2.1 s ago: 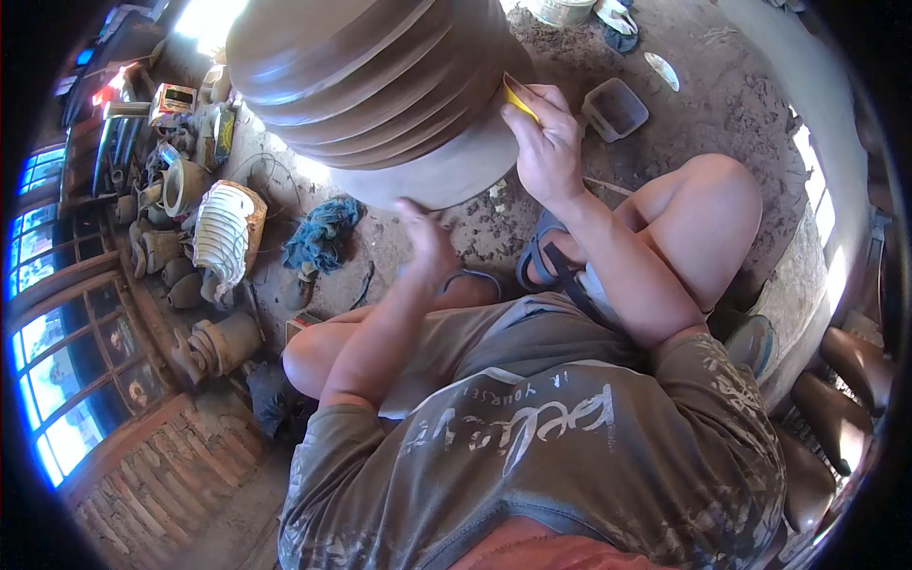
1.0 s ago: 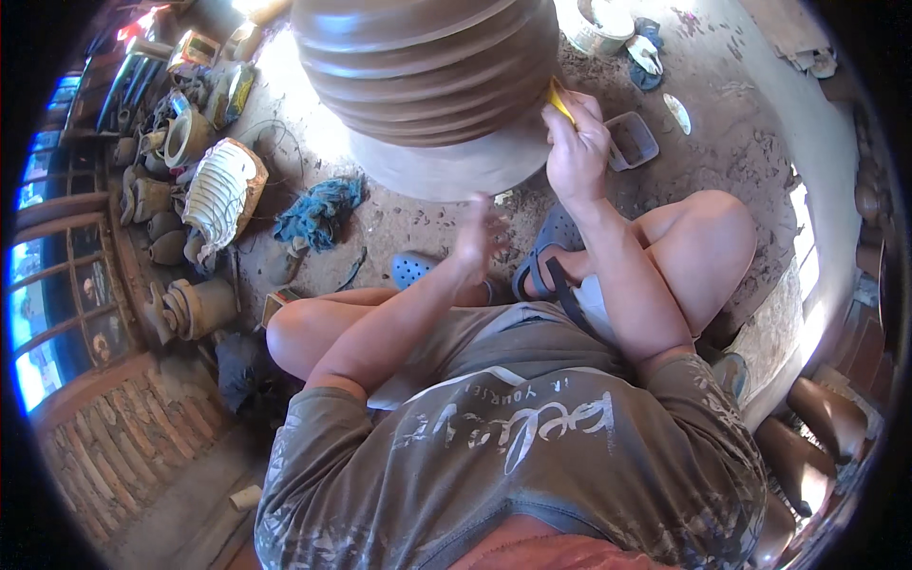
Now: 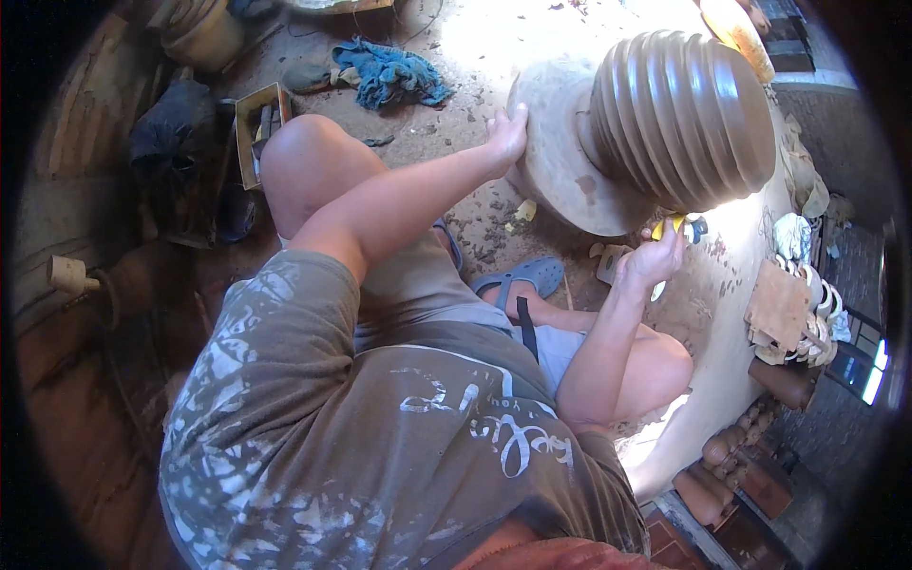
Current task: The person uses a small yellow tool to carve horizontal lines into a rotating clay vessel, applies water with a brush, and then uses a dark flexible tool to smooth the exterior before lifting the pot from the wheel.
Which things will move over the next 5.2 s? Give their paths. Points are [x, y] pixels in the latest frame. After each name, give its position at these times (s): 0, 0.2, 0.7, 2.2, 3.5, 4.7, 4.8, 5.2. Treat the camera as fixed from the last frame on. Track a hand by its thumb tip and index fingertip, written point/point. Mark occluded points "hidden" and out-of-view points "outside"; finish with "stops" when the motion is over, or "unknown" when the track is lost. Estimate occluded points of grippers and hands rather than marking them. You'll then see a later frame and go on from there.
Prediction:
small yellow carving tool: [665, 225] [663, 224] [661, 220] [580, 227] [662, 199] [657, 207] stops
ribbed clay pot: [680, 120] [677, 121] [638, 120] [589, 23] [597, 33] [604, 58] [611, 66] [598, 63]
round pottery wheel: [573, 154] [569, 151] [561, 164] [546, 134] [537, 142] [534, 151] [548, 160] [543, 159]
left hand: [523, 107]/[499, 109] [530, 133]/[508, 139] [508, 90]/[509, 106] [489, 59]/[479, 75] [491, 97]/[487, 110] [509, 161]/[499, 168] [532, 209]/[522, 215] [514, 149]/[503, 159]
right hand: [671, 220]/[674, 209] [666, 219]/[669, 214] [657, 217]/[658, 209] [589, 219]/[581, 216] [656, 202]/[669, 190] [650, 208]/[664, 197] stops

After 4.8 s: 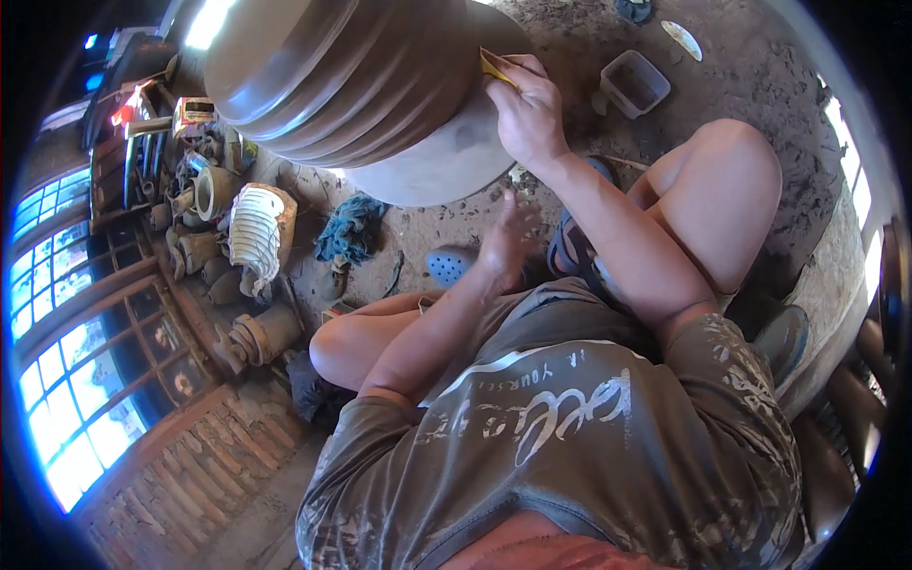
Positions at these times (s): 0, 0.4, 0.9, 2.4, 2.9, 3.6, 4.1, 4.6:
small yellow carving tool: [496, 70] [493, 76] [501, 81] [519, 78] [461, 142] [590, 22] [525, 13] outside
ribbed clay pot: [342, 71] [343, 80] [349, 73] outside [391, 8] [371, 23] [366, 38] [357, 56]
round pottery wheel: [445, 151] [447, 151] [443, 152] [444, 115] [425, 128] [445, 132] [454, 131] [456, 137]
left hand: [483, 195]/[501, 191] [414, 195]/[440, 184] [420, 190]/[445, 181] [438, 157]/[447, 162] [500, 166]/[511, 168] [450, 187]/[393, 167] [422, 191]/[363, 164] [431, 199]/[369, 174]
right hand: [491, 82]/[480, 56] [492, 89]/[480, 59] [497, 93]/[488, 65] [509, 75]/[510, 69] [466, 155]/[463, 148] [582, 35]/[571, 7] [517, 22]/[508, 7] outside

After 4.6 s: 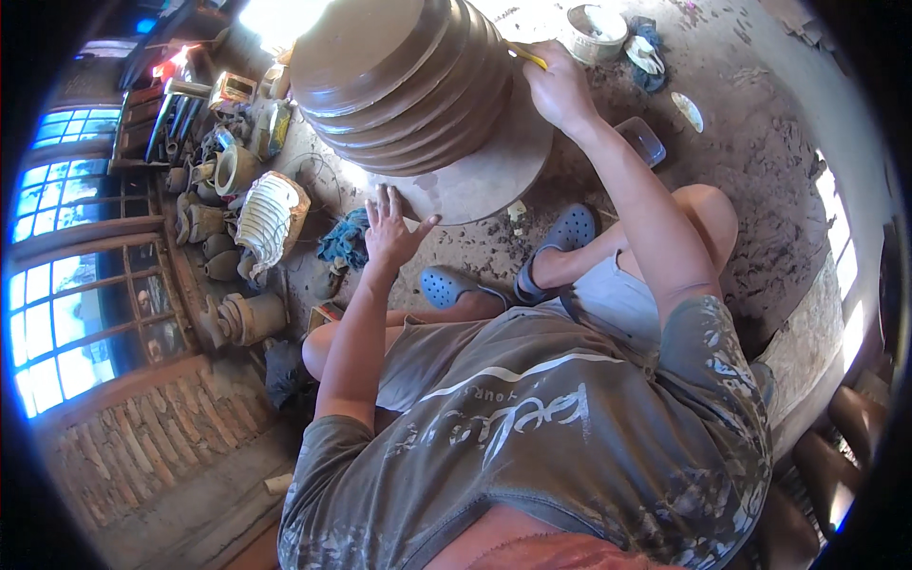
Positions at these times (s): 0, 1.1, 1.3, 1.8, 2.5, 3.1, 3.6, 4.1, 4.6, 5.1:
small yellow carving tool: [529, 57] [541, 63] [519, 59] [492, 138] [520, 98] [534, 99] [528, 102] [520, 114] [731, 125] [637, 331]
ribbed clay pot: [402, 81] [397, 82] [384, 92] [389, 91] [397, 94] [423, 92] [423, 86] [418, 89] [399, 80] [369, 92]
round pottery wheel: [470, 171] [475, 176] [470, 183] [464, 189] [466, 185] [467, 193] [462, 191] [473, 186] [496, 155] [456, 153]
left hand: [437, 221]/[388, 187] [379, 175]/[373, 181] [371, 182]/[378, 184] [383, 176]/[378, 170] [465, 214]/[476, 217] [482, 210]/[503, 219] [475, 219]/[494, 224] [410, 179]/[371, 173] [451, 179]/[402, 163] [419, 187]/[379, 171]
right hand: [528, 61]/[516, 46] [537, 69]/[533, 56] [515, 68]/[504, 51] [495, 145]/[491, 122] [514, 104]/[506, 85] [525, 104]/[519, 83] [519, 105]/[515, 85] [512, 115]/[509, 93] [721, 123]/[725, 114] [642, 335]/[644, 332]

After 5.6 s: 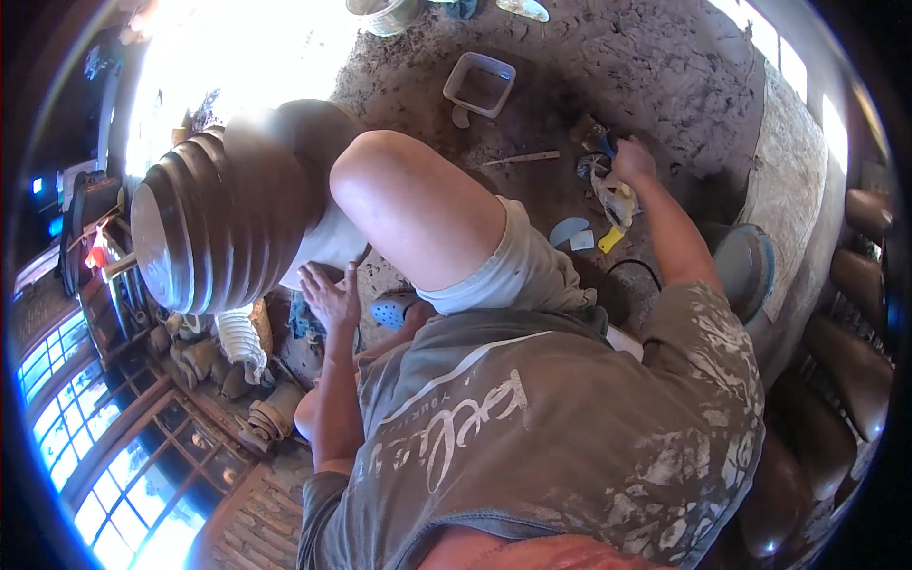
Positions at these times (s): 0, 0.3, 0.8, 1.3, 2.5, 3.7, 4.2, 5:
blue-handled paintbrush: [600, 140] [596, 140] [609, 127] [617, 124] [771, 203] [779, 169] [240, 95] [208, 176]
ribbed clay pot: [225, 218] [224, 221] [234, 192] [227, 200] [228, 208] [252, 175] [268, 135] [270, 133]
round pottery wheel: [322, 214] [322, 231] [330, 226] [325, 230] [334, 208] [347, 217] stops
left hand: [353, 266]/[306, 264] [380, 286]/[352, 264] [412, 264]/[368, 240] [355, 300]/[331, 288] [393, 270]/[361, 230] [314, 264]/[333, 255] [351, 250]/[384, 233] [360, 245]/[386, 228]
right hand: [620, 156]/[621, 145] [610, 172]/[614, 146] [631, 132]/[632, 123] [634, 136]/[643, 134] [771, 195]/[777, 202] [784, 168]/[779, 158] [207, 137]/[200, 119] [192, 216]/[184, 205]

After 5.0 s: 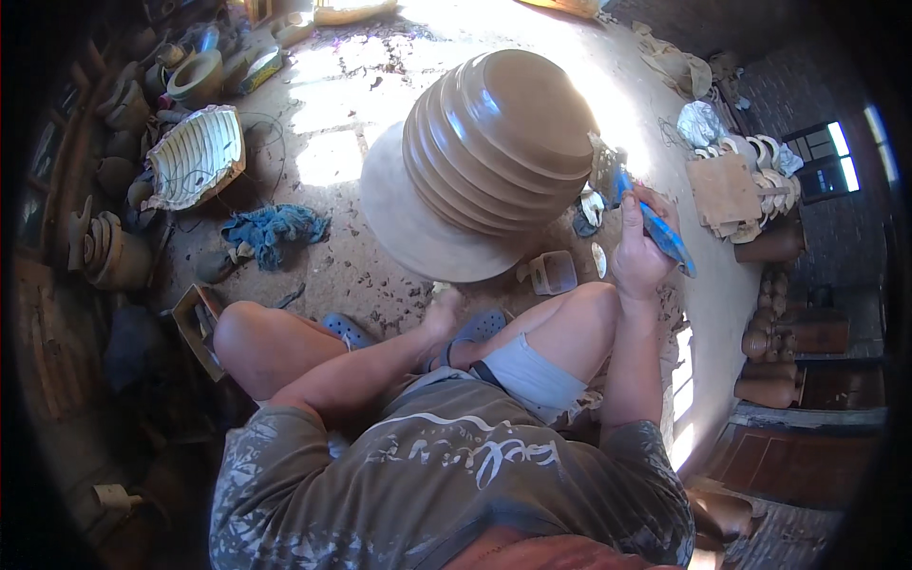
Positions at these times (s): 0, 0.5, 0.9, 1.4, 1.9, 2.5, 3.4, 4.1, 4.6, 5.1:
blue-handled paintbrush: [638, 204] [625, 211] [616, 227] [611, 243] [605, 257] [581, 266] [591, 265] [582, 282] [591, 274] [579, 276]
ribbed clay pot: [499, 142] [497, 135] [496, 142] [498, 134] [496, 141] [490, 134] [495, 142] [483, 145] [476, 137] [484, 143]
left hand: [428, 264]/[431, 272] [428, 268]/[432, 275] [422, 257]/[420, 265] [423, 266]/[430, 278] [429, 272]/[436, 284] [376, 225]/[393, 227] [405, 247]/[410, 258] [358, 219]/[371, 222] [376, 227]/[383, 233] [396, 244]/[399, 250]
right hand: [628, 196]/[634, 190] [613, 196]/[621, 191] [606, 211]/[617, 205] [592, 230]/[598, 225] [568, 244]/[579, 240] [526, 263]/[539, 258] [549, 253]/[557, 248] [529, 279]/[542, 275] [549, 268]/[556, 263] [538, 270]/[546, 267]

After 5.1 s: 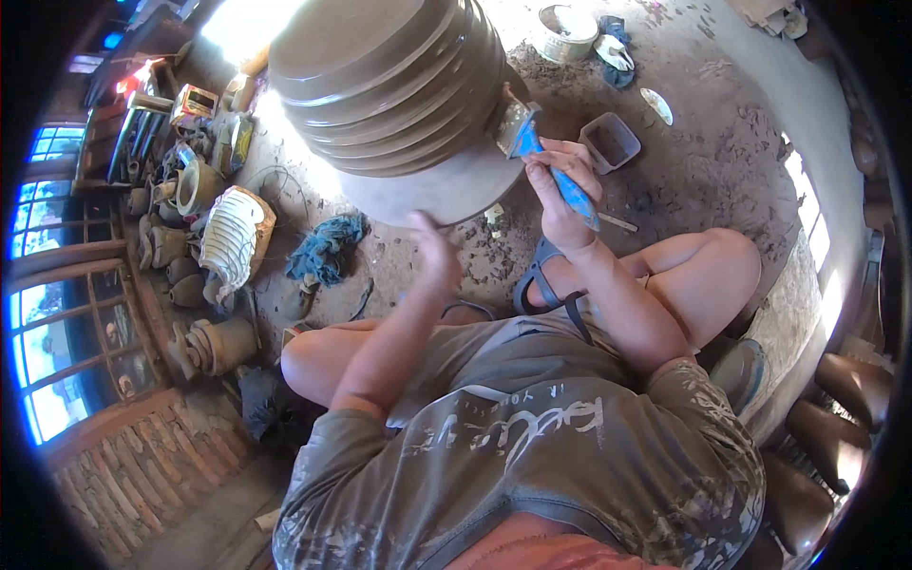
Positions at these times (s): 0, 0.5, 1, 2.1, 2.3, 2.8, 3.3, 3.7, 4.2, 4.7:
blue-handled paintbrush: [542, 160] [531, 157] [563, 158] [698, 194] [690, 200] stops
ribbed clay pot: [386, 80] [377, 85] [395, 73] [319, 94] [362, 89] [406, 56] stops
round pottery wheel: [435, 185] [431, 188] [439, 181] [427, 150] [457, 149] [471, 153] stops
left hand: [410, 208]/[429, 206] [431, 217]/[447, 218] [449, 225]/[471, 232] [361, 213]/[333, 194] [389, 221]/[352, 202] [514, 284]/[500, 255] [292, 207]/[276, 215] [321, 224]/[317, 220] stops
right hand: [531, 166]/[537, 157] [517, 171]/[522, 161] [515, 180]/[521, 170] [667, 210]/[662, 206] [642, 209]/[637, 201] [656, 198]/[656, 189] [757, 344]/[763, 349] [707, 369]/[710, 376] [710, 354]/[711, 359] [707, 348]/[708, 353]

